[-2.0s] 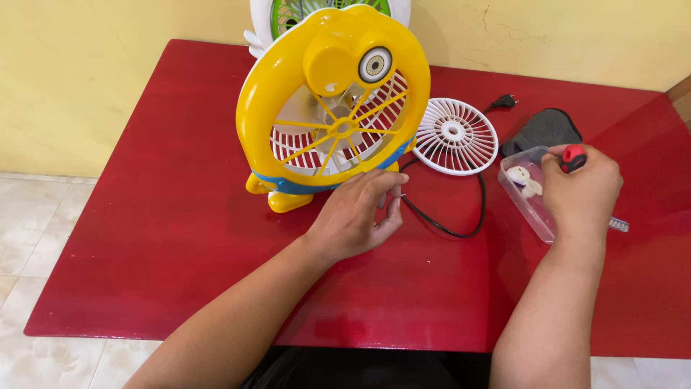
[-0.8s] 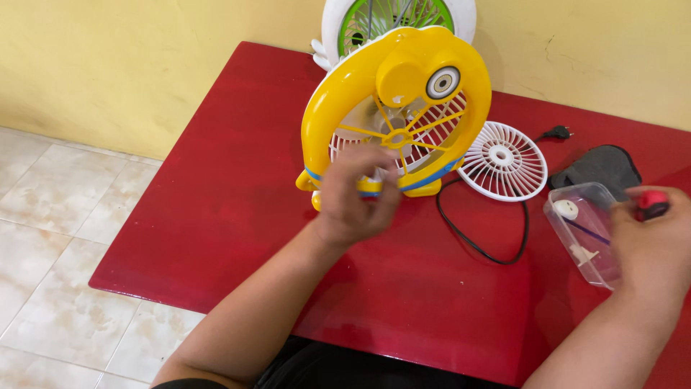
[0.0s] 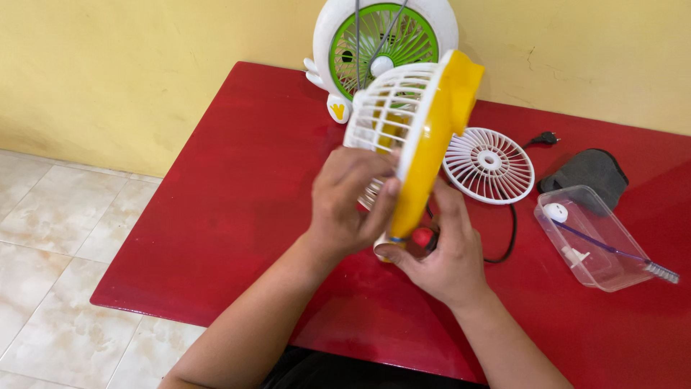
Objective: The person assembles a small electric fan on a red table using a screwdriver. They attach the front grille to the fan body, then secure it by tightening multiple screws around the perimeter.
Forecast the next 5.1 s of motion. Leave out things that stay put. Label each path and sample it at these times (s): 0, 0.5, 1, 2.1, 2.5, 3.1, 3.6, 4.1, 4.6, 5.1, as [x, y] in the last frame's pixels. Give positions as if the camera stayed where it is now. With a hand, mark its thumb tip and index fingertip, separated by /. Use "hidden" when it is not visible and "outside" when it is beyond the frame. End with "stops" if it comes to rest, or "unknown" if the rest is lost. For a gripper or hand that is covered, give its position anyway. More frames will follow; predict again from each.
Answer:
yellow and white electric fan: [412, 146] [430, 141] [434, 158] [421, 155] [419, 156] [390, 179] [387, 197] [391, 198] [366, 172] [376, 163]
red and black screwdriver: [424, 238] [496, 232] [544, 232] [516, 194] [518, 192] [500, 199] [501, 228] [483, 244] [470, 227] [427, 198]
left hand: [400, 178]/[395, 161] [332, 116]/[324, 95] [329, 110]/[342, 93] [331, 116]/[351, 109] [328, 114]/[346, 127] [318, 123]/[322, 154] [331, 141]/[321, 161] [408, 241]/[396, 148] [391, 209]/[392, 146] [380, 195]/[394, 139]
right hand: [377, 248]/[428, 177] [452, 203]/[499, 162] [504, 219]/[525, 176] [501, 177]/[492, 163] [502, 173]/[492, 167] [476, 188]/[482, 182] [570, 205]/[506, 225] [538, 222]/[484, 244] [523, 225]/[473, 222] [422, 183]/[427, 175]

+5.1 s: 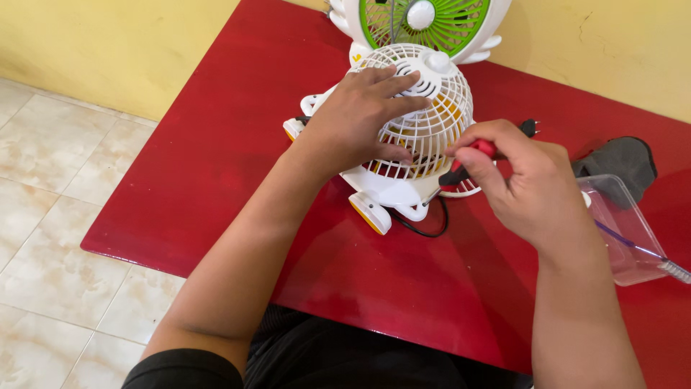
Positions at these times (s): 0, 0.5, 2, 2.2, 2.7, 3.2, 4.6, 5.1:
yellow and white electric fan: [402, 128] [402, 125] [406, 115] stops
red and black screwdriver: [462, 168] [460, 165] [462, 168] [460, 166] [465, 168] [479, 170] [471, 166] [468, 166]
left hand: [403, 162]/[427, 102] [402, 166]/[420, 106] [445, 203]/[448, 175] [453, 202]/[451, 171] [458, 208]/[442, 170] [451, 179]/[443, 161] [444, 202]/[446, 177] [444, 200]/[444, 173]
right hand: [460, 151]/[464, 143] [463, 154]/[468, 134] [483, 175]/[452, 134] [470, 162]/[477, 114] [466, 170]/[470, 143] [503, 169]/[490, 137] [496, 166]/[479, 135] [484, 160]/[471, 134]

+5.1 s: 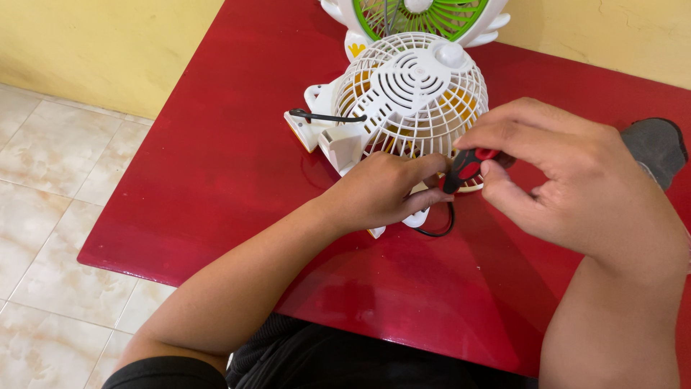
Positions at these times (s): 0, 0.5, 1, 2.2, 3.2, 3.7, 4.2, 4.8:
left hand: [446, 202]/[445, 174] [448, 200]/[438, 176] [444, 202]/[433, 175] [444, 193]/[454, 153] [443, 194]/[456, 160] [447, 205]/[463, 157] [445, 205]/[459, 161] [448, 209]/[453, 172]
right hand: [483, 162]/[467, 135] [468, 150]/[468, 109] [484, 155]/[465, 115] [482, 155]/[466, 138] [476, 165]/[462, 136] [475, 160]/[468, 122] [454, 163]/[465, 120] [443, 184]/[451, 120]

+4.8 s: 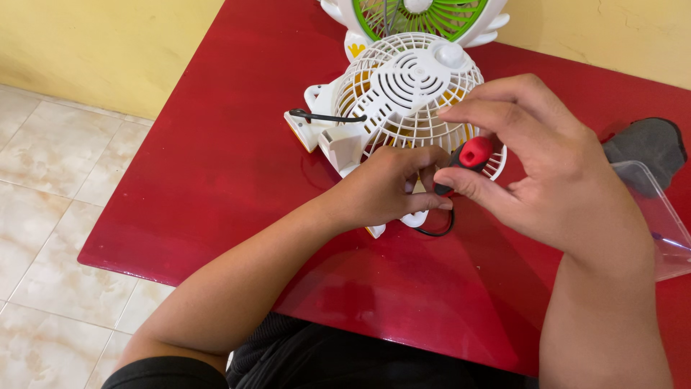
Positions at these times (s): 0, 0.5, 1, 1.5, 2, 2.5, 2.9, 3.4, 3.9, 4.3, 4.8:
red and black screwdriver: [462, 163] [456, 162] [454, 169] [451, 171] [452, 172] [456, 172] [456, 170] [464, 164] [459, 170] [463, 160] [484, 164]
left hand: [448, 209]/[453, 172] [451, 209]/[447, 174] [448, 216]/[451, 181] [449, 217]/[442, 185] [449, 213]/[440, 187] [442, 208]/[445, 187] [443, 210]/[437, 187] [445, 212]/[439, 183] [442, 213]/[427, 193] [441, 212]/[432, 195] [420, 213]/[451, 192]
right hand: [443, 184]/[452, 120] [443, 171]/[451, 109] [459, 166]/[453, 122] [465, 176]/[458, 123] [439, 193]/[444, 124] [476, 175]/[456, 142] [462, 172]/[449, 135] [454, 166]/[457, 114] [471, 180]/[445, 140] [444, 170]/[454, 117] [484, 182]/[470, 119]

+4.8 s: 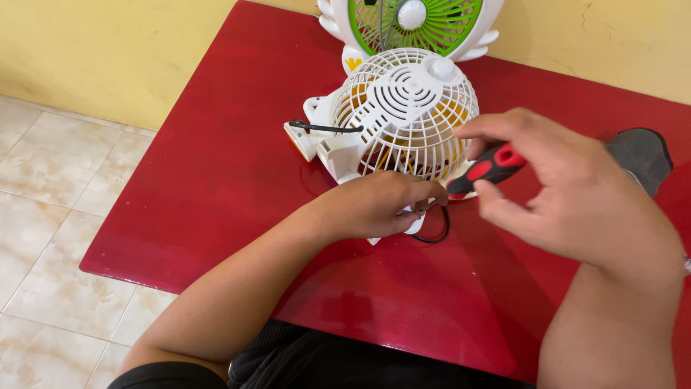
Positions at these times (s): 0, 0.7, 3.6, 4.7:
yellow and white electric fan: [395, 128] [391, 131] [390, 144] [392, 135]
red and black screwdriver: [478, 173] [477, 233] [545, 220] [484, 199]
round white fan grille: [487, 175] [487, 175] [487, 175] [473, 163]
left hand: [417, 220]/[446, 199] [419, 226]/[450, 187] outside [336, 101]/[338, 84]
right hand: [478, 190]/[464, 130] [480, 245]/[486, 228] [556, 212]/[559, 193] [464, 204]/[476, 179]

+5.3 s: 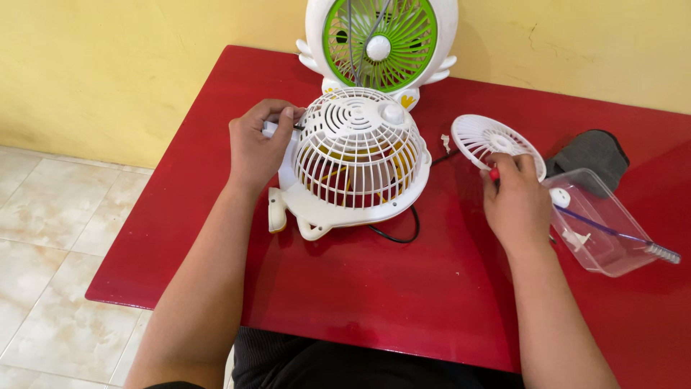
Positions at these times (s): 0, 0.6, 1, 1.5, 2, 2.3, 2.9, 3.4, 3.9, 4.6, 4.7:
yellow and white electric fan: [354, 162] [361, 168] [377, 144] [385, 140] [381, 156] [385, 177] [384, 176] [380, 178] stops
red and black screwdriver: [494, 176] [439, 215] [467, 212] [477, 211] [465, 212] [466, 223] [503, 212] [458, 207] [442, 205] [434, 203] [434, 204]
left hand: [292, 111]/[296, 110] [308, 127]/[308, 118] [308, 141]/[294, 101] [314, 146]/[304, 108] [327, 140]/[327, 118] [340, 136]/[338, 125] [348, 136]/[324, 95] [397, 198]/[401, 151] [397, 201]/[402, 156] stops
right hand: [484, 176]/[494, 160] [416, 213]/[435, 161] [437, 205]/[474, 148] [446, 205]/[482, 152] [437, 215]/[472, 165] [433, 227]/[467, 176] [555, 181]/[510, 215] [496, 186]/[460, 196] [464, 194]/[442, 187] [461, 189]/[434, 186] [467, 186]/[432, 191]

